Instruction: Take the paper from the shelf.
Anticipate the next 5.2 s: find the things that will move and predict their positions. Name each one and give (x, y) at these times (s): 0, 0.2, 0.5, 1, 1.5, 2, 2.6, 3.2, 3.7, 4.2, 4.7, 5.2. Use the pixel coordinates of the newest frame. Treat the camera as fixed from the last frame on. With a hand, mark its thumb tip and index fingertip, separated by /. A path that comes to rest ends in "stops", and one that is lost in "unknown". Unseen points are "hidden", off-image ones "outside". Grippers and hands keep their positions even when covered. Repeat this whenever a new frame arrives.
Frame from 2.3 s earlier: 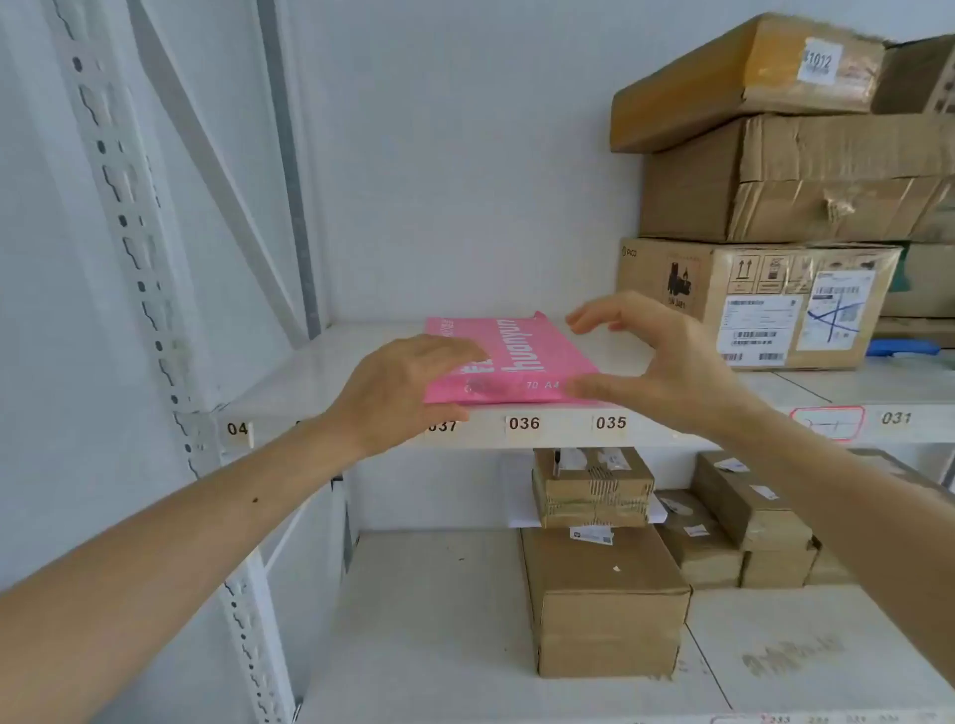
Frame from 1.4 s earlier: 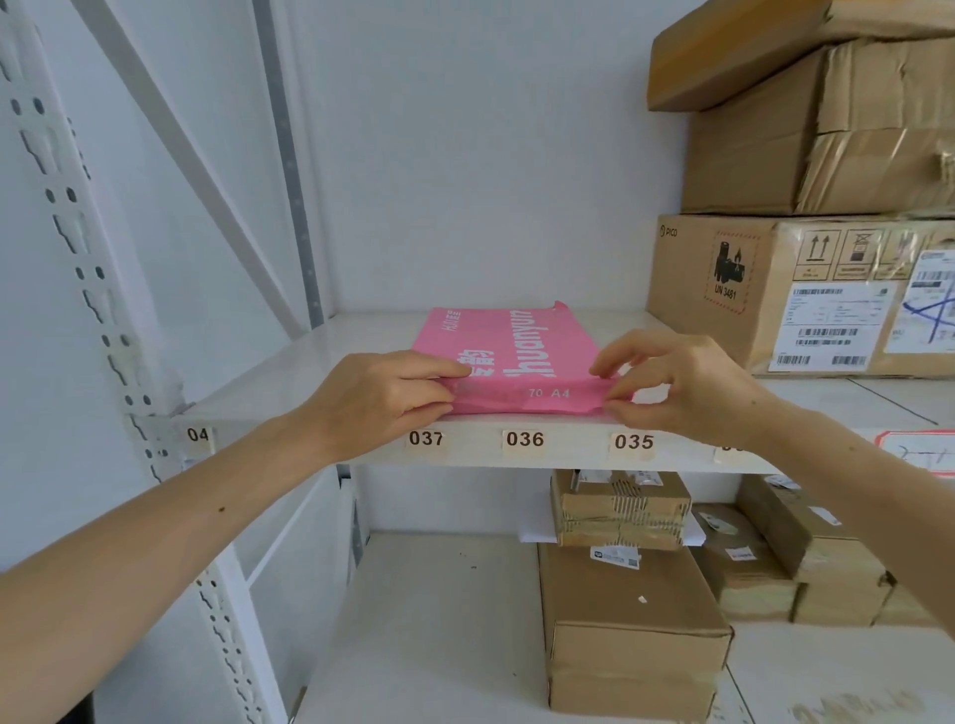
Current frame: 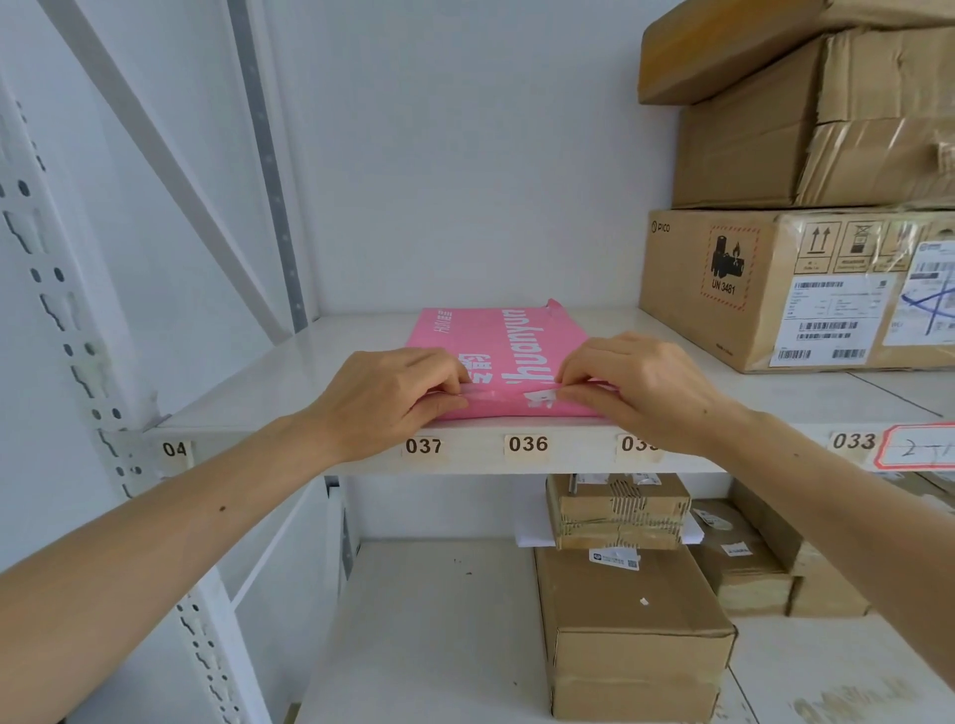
stack of white paper sheets: hidden hidden hidden hidden hidden hidden hidden (481, 392) (475, 411) (465, 448) (494, 507) (510, 526)
left hand: (463, 391)/(448, 394) (465, 390)/(447, 385) (467, 384)/(447, 381) (465, 370)/(467, 356) (477, 372)/(490, 358) (492, 424)/(495, 352) (493, 427)/(498, 341) (494, 430)/(497, 340) (479, 428)/(483, 384) (388, 400)/(385, 368) (421, 481)/(432, 487) (414, 526)/(422, 517)
right hand: (565, 382)/(567, 385) (563, 381)/(570, 384) (566, 378)/(570, 381) (571, 365)/(574, 351) (546, 400)/(529, 392) (529, 391)/(535, 412) (514, 391)/(514, 386) (519, 373)/(529, 386) (530, 399)/(545, 404) (541, 450)/(554, 457) (561, 595)/(570, 589) (591, 469)/(654, 429)

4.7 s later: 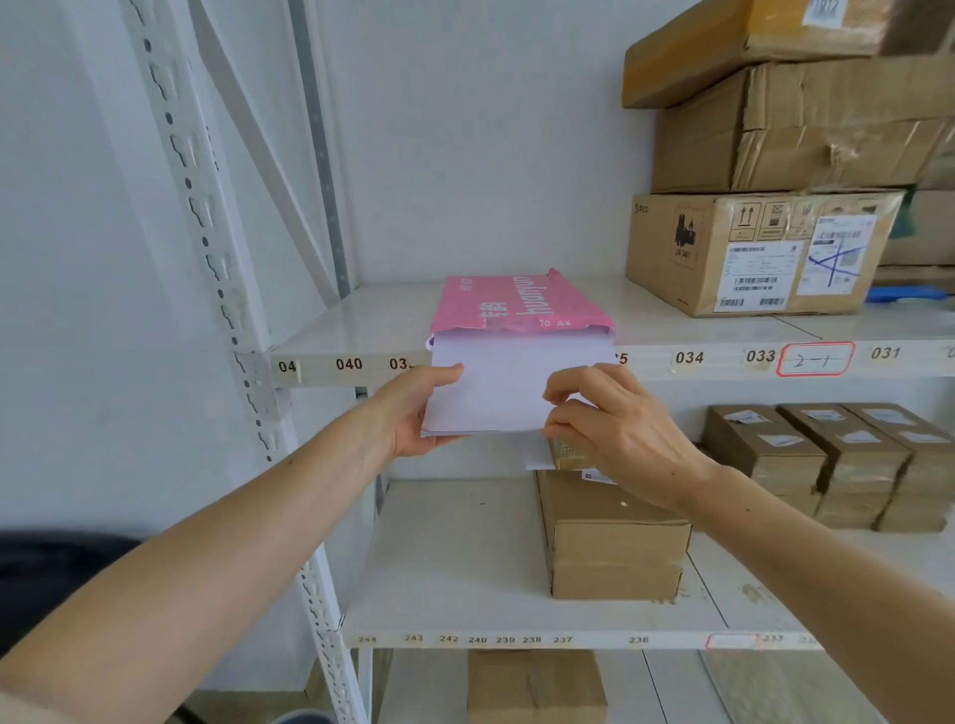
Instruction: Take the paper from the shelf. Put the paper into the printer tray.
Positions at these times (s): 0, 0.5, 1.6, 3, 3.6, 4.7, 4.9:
stack of white paper sheets: (515, 381) (524, 401) (562, 472) outside outside outside outside
left hand: (467, 373)/(472, 380) (463, 401)/(466, 399) (493, 491)/(495, 485) outside outside outside outside
right hand: (555, 412)/(561, 418) (575, 356)/(619, 342) (641, 457)/(652, 464) outside outside outside outside

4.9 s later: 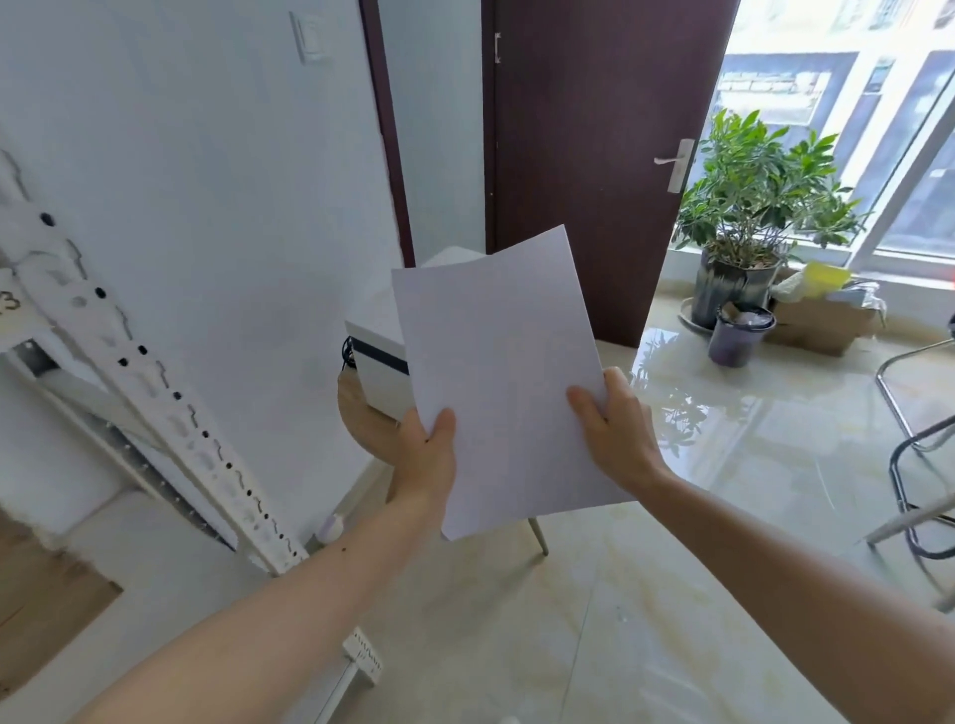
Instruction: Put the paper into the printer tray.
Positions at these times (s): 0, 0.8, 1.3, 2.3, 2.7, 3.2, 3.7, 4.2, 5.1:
stack of white paper sheets: (504, 384) (564, 302) (559, 294) (599, 360) (618, 400) (600, 414) (576, 412) (565, 406) (562, 405)
left hand: (446, 408)/(446, 397) (532, 322)/(518, 314) (536, 314)/(524, 312) (597, 389)/(593, 390) (615, 427)/(611, 424) (591, 432)/(584, 443) (579, 446)/(575, 452) (559, 440)/(553, 444) (567, 450)/(558, 444)
right hand: (577, 388)/(594, 400) (611, 295)/(623, 303) (593, 283)/(600, 289) (619, 334)/(619, 344) (635, 373)/(639, 380) (616, 387)/(617, 394) (588, 384)/(591, 393) (604, 392)/(606, 394) (600, 392)/(600, 387)

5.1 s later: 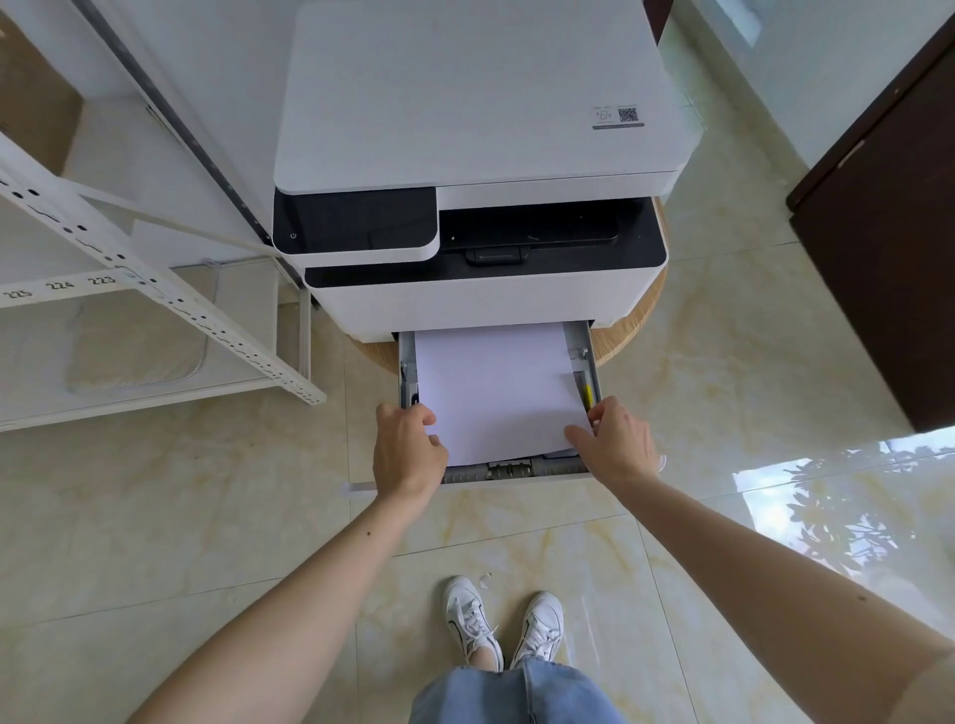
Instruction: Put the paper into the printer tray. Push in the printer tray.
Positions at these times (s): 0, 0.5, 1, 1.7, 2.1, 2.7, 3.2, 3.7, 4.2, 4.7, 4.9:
left hand: (424, 436)/(430, 420) (468, 461)/(462, 443) (518, 482)/(507, 449) (503, 482)/(509, 451) (495, 495)/(475, 459) (438, 460)/(415, 427) (449, 458)/(426, 425) (448, 435)/(389, 388) (469, 443)/(398, 388) (455, 428)/(404, 393) (425, 414)/(409, 401)
right hand: (576, 429)/(593, 422) (573, 436)/(595, 423) (572, 434)/(597, 426) (573, 436)/(595, 428) (579, 442)/(588, 447) (583, 422)/(588, 419) (577, 427)/(593, 411) (576, 412)/(601, 387) (543, 439)/(592, 391) (549, 427)/(593, 388) (578, 405)/(590, 391)

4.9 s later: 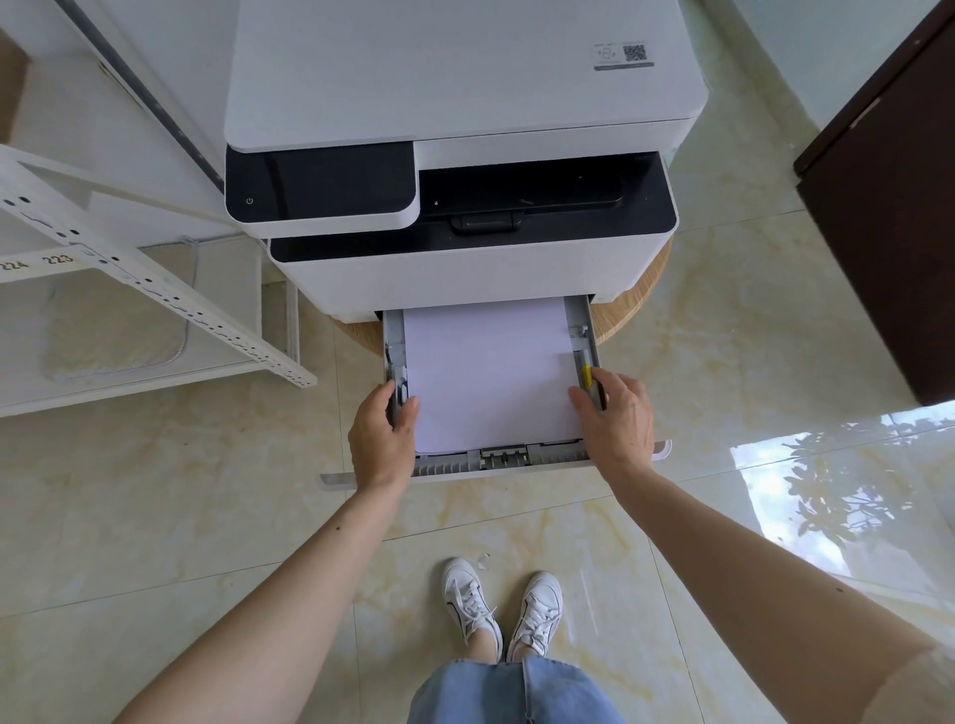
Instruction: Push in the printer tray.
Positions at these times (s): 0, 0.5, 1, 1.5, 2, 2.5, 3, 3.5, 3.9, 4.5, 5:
stack of white paper sheets: (491, 370) (491, 370) (491, 370) (491, 370) (491, 370) (491, 370) (496, 370) (495, 366) (490, 344) (487, 323) (487, 318)
printer paper tray: (492, 388) (493, 388) (493, 388) (494, 388) (496, 387) (495, 388) (498, 390) (496, 383) (491, 367) (488, 339) (489, 333)
left hand: (413, 400)/(395, 386) (400, 399)/(397, 385) (399, 397)/(391, 382) (400, 397)/(393, 384) (402, 396)/(395, 382) (417, 410)/(411, 394) (425, 486)/(395, 399) (423, 471)/(396, 388) (419, 436)/(392, 361) (416, 365)/(373, 317) (417, 357)/(303, 290)
right hand: (578, 388)/(591, 372) (586, 388)/(584, 381) (582, 385)/(584, 381) (584, 384)/(579, 384) (582, 384)/(580, 381) (570, 411)/(590, 382) (581, 480)/(589, 400) (578, 468)/(587, 394) (570, 432)/(582, 365) (560, 368)/(598, 310) (557, 354)/(631, 269)

